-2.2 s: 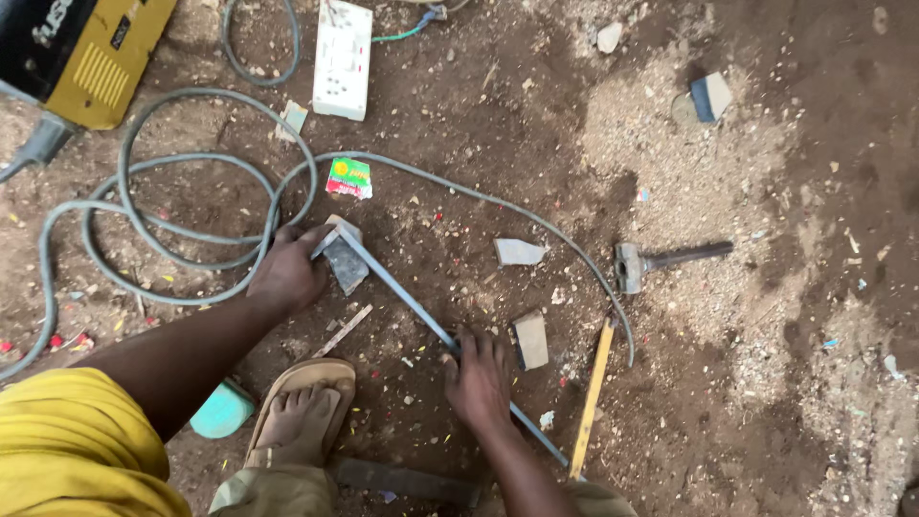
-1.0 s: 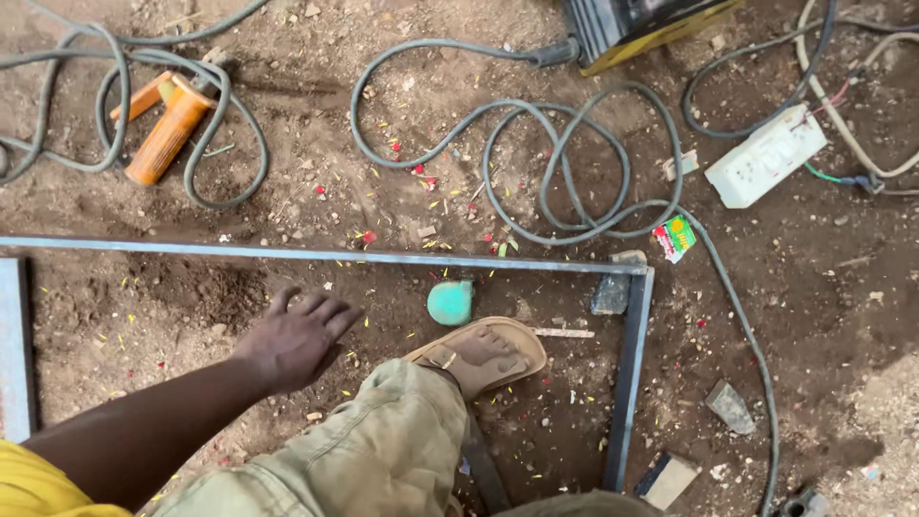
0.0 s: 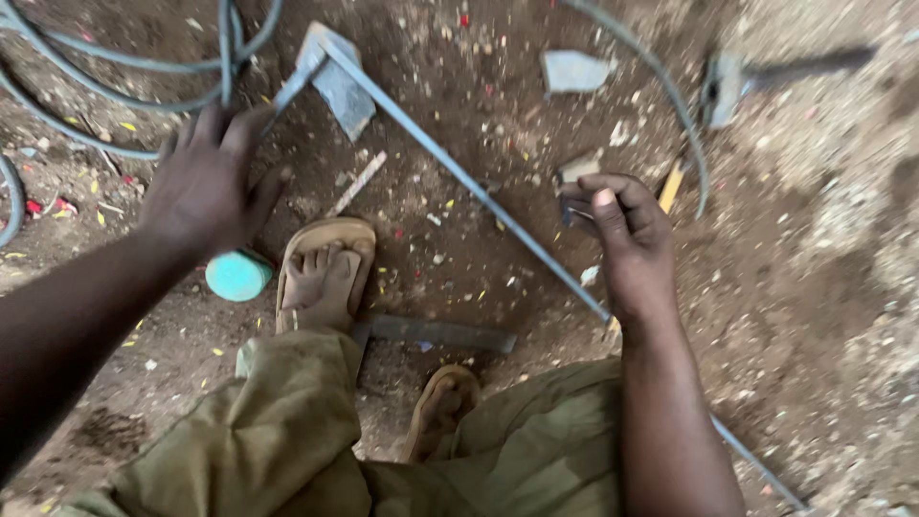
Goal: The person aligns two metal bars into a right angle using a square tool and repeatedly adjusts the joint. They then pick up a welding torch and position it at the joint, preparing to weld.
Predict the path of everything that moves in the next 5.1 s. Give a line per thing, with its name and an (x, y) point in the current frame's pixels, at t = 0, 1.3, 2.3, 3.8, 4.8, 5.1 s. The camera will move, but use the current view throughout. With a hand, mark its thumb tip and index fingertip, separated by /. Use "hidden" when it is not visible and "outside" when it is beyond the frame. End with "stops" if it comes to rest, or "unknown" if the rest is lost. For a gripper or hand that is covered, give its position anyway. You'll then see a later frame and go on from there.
long blue-grey metal bar: (495, 211) (495, 211) (495, 211) (495, 211) (434, 165) (434, 168)
long blue-grey metal bar: (292, 89) (292, 89) (292, 34) (301, 48) (287, 59) (289, 60)
steel try square: (424, 333) (384, 169) (385, 160) (338, 109) (359, 135) (359, 135)
left hand: (282, 173)/(262, 104) (325, 139)/(309, 141) (292, 79)/(308, 9) (289, 61)/(324, 19) (292, 52)/(308, 49) (288, 59)/(307, 56)
right hand: (586, 211)/(580, 200) (420, 229)/(439, 174) (313, 149)/(317, 149) (364, 150)/(360, 155) (514, 227)/(529, 262) (510, 235)/(527, 262)

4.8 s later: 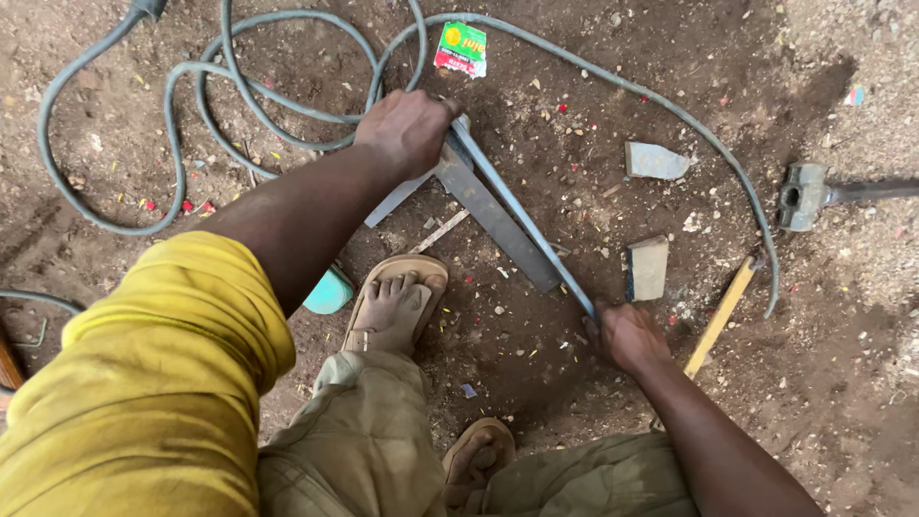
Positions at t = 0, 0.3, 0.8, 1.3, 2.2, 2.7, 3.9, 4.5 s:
long blue-grey metal bar: (534, 233) (533, 235) (532, 240) (532, 235) (534, 238) (534, 238) (534, 238) (663, 432)
long blue-grey metal bar: (431, 129) (432, 130) (428, 135) (425, 128) (1, 425) outside (273, 279) (304, 221)
steel try square: (478, 201) (478, 201) (478, 201) (478, 201) (471, 187) (480, 189) (466, 221) (466, 221)
left hand: (437, 125)/(449, 122) (432, 130)/(447, 128) (427, 132)/(442, 131) (425, 131)/(451, 110) (433, 108)/(459, 107) (440, 114)/(458, 108) (472, 157)/(485, 97) unknown
right hand: (600, 304)/(608, 343) (594, 311)/(607, 341) (598, 302)/(614, 343) (570, 309)/(591, 294) (413, 163)/(424, 168) (420, 157)/(429, 159) (804, 399)/(822, 410) (735, 509)/(714, 496)

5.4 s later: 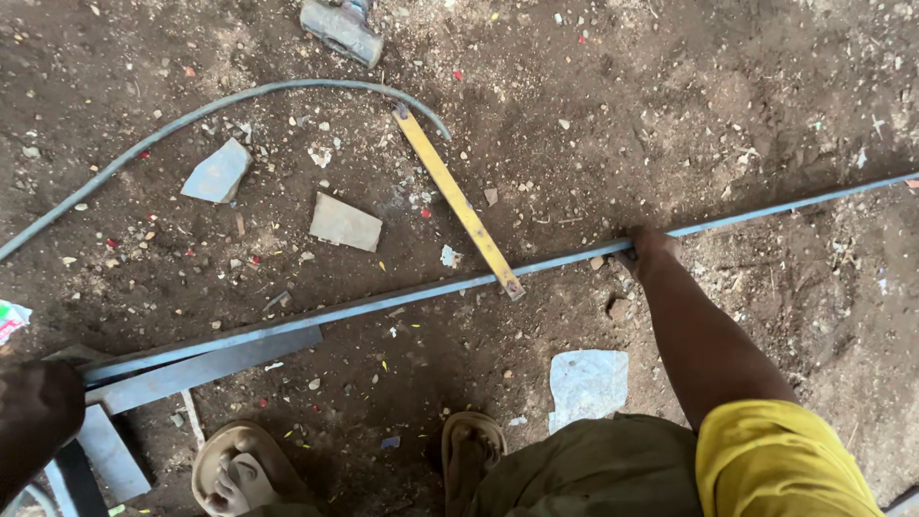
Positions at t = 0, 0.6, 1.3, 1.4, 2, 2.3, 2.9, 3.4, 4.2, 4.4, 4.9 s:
long blue-grey metal bar: (531, 269) (501, 285) (490, 292) (490, 286) outside stops
long blue-grey metal bar: (60, 488) (93, 511) outside outside outside (23, 438) (76, 438) (80, 456) (73, 469) (74, 469) (83, 474)
steel try square: (179, 375) (179, 375) (179, 375) (179, 375) (179, 375) (179, 375) (126, 346) (141, 337) (125, 340) (123, 340) (132, 333)
left hand: (100, 379)/(89, 393) (87, 379)/(66, 411) (79, 391)/(59, 413) (76, 398)/(70, 424) (54, 441)/outside (57, 455)/outside (108, 480)/(88, 453) (93, 467)/(87, 449) (74, 479)/(84, 459) (86, 484)/(86, 462) (80, 497)/(94, 470)
right hand: (633, 227)/(624, 231) (626, 263)/(643, 251) (629, 260)/(639, 256) (630, 262)/(641, 250) (625, 132)/(634, 137) (340, 170)/(326, 154) (131, 399)/(143, 382) (81, 421)/(94, 394) (49, 432)/(73, 390) (45, 434)/(71, 385) (66, 428)/(103, 381)

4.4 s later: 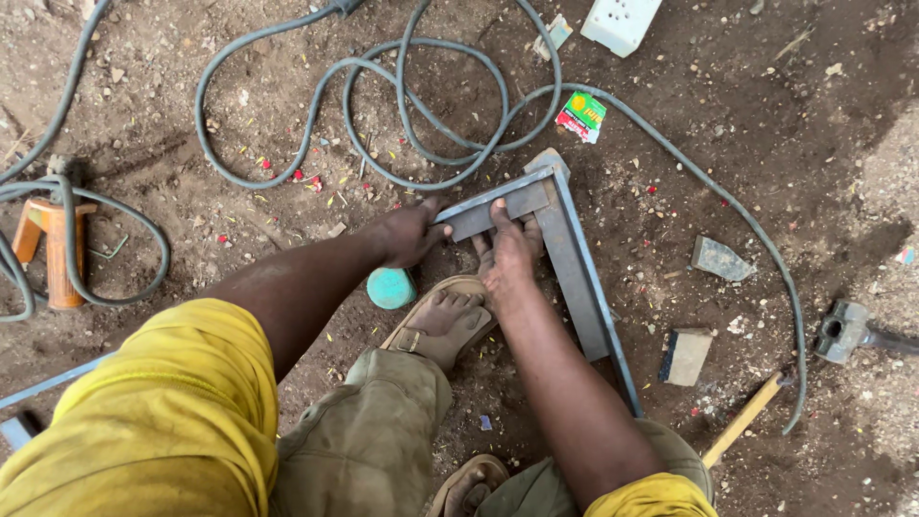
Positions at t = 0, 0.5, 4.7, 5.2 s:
long blue-grey metal bar: (597, 287) (597, 287) (525, 243) (603, 284)
long blue-grey metal bar: (452, 211) (444, 216) (238, 315) (354, 294)
steel try square: (560, 241) (559, 242) (586, 251) (586, 251)
left hand: (450, 230)/(446, 210) (434, 223)/(436, 214) (151, 339)/(160, 337) (156, 353)/(175, 345)
right hand: (497, 202)/(517, 201) (494, 209)/(512, 215) (578, 173)/(591, 124) (625, 289)/(671, 233)

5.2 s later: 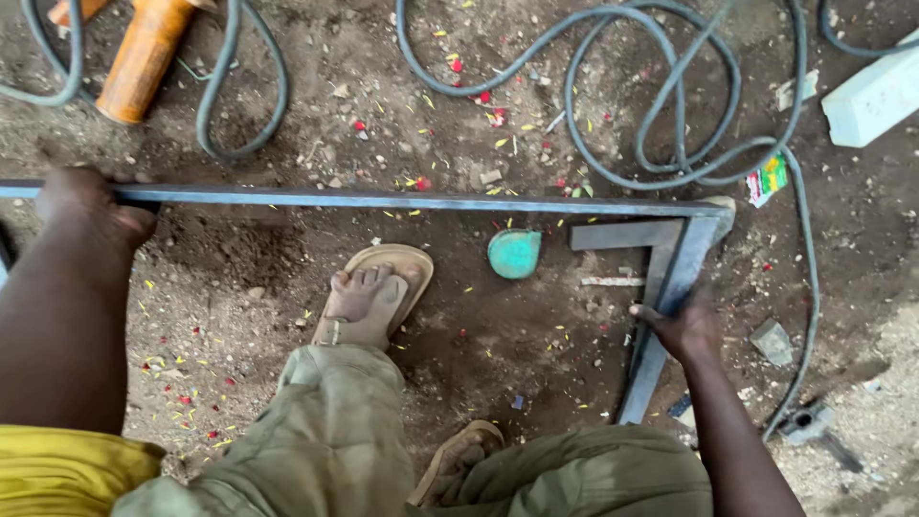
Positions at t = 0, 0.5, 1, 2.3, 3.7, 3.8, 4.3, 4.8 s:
long blue-grey metal bar: (666, 316) (666, 331) (681, 342) (684, 333) (652, 306) (663, 297) (643, 332) (634, 316)
long blue-grey metal bar: (359, 200) (381, 209) (387, 213) (357, 209) (451, 208) (405, 209) (433, 213) (375, 225)
left hand: (56, 165)/(91, 165) (84, 184)/(90, 178) (81, 190)/(105, 182) (92, 191)/(110, 186) (458, 208)/(414, 153) (516, 249)/(495, 198) (688, 239)/(721, 215) (678, 226)/(710, 206)
right hand: (637, 311)/(688, 281) (650, 329)/(669, 315) (669, 329)/(707, 318) (678, 315)/(682, 299) (658, 260)/(667, 265) (666, 258)/(676, 263) (640, 329)/(644, 347) (625, 370)/(629, 373)

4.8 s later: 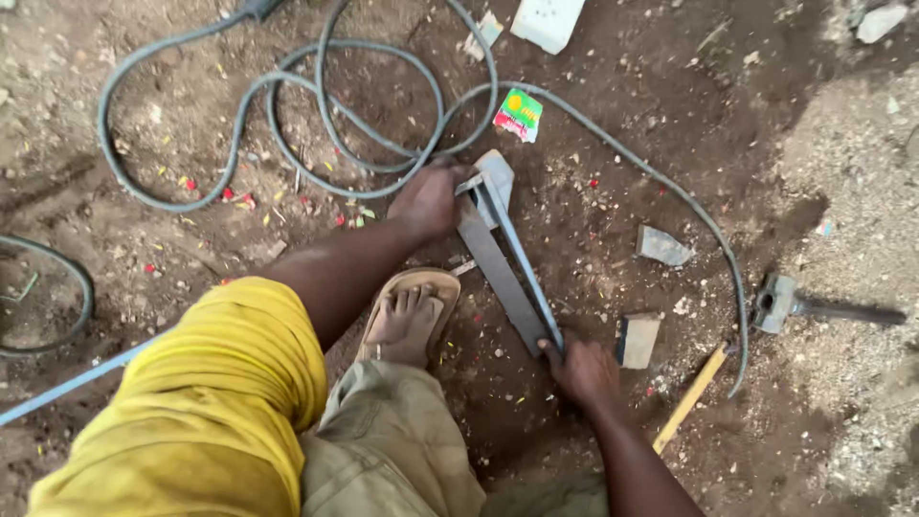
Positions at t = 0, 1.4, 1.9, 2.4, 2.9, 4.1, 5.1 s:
long blue-grey metal bar: (101, 369) (141, 355) (131, 355) (126, 355) (138, 349) (125, 354) (123, 353)
left hand: (451, 202)/(473, 168) (445, 198)/(470, 172) (449, 202)/(470, 166) (439, 200)/(468, 169) (439, 204)/(467, 171) (465, 194)/(444, 191) (462, 190)/(440, 220)
right hand: (543, 340)/(564, 338) (550, 344)/(558, 337) (545, 342)/(555, 344) (539, 340)/(557, 345) (541, 329)/(547, 332) (438, 227)/(432, 229) (445, 220)/(450, 217)

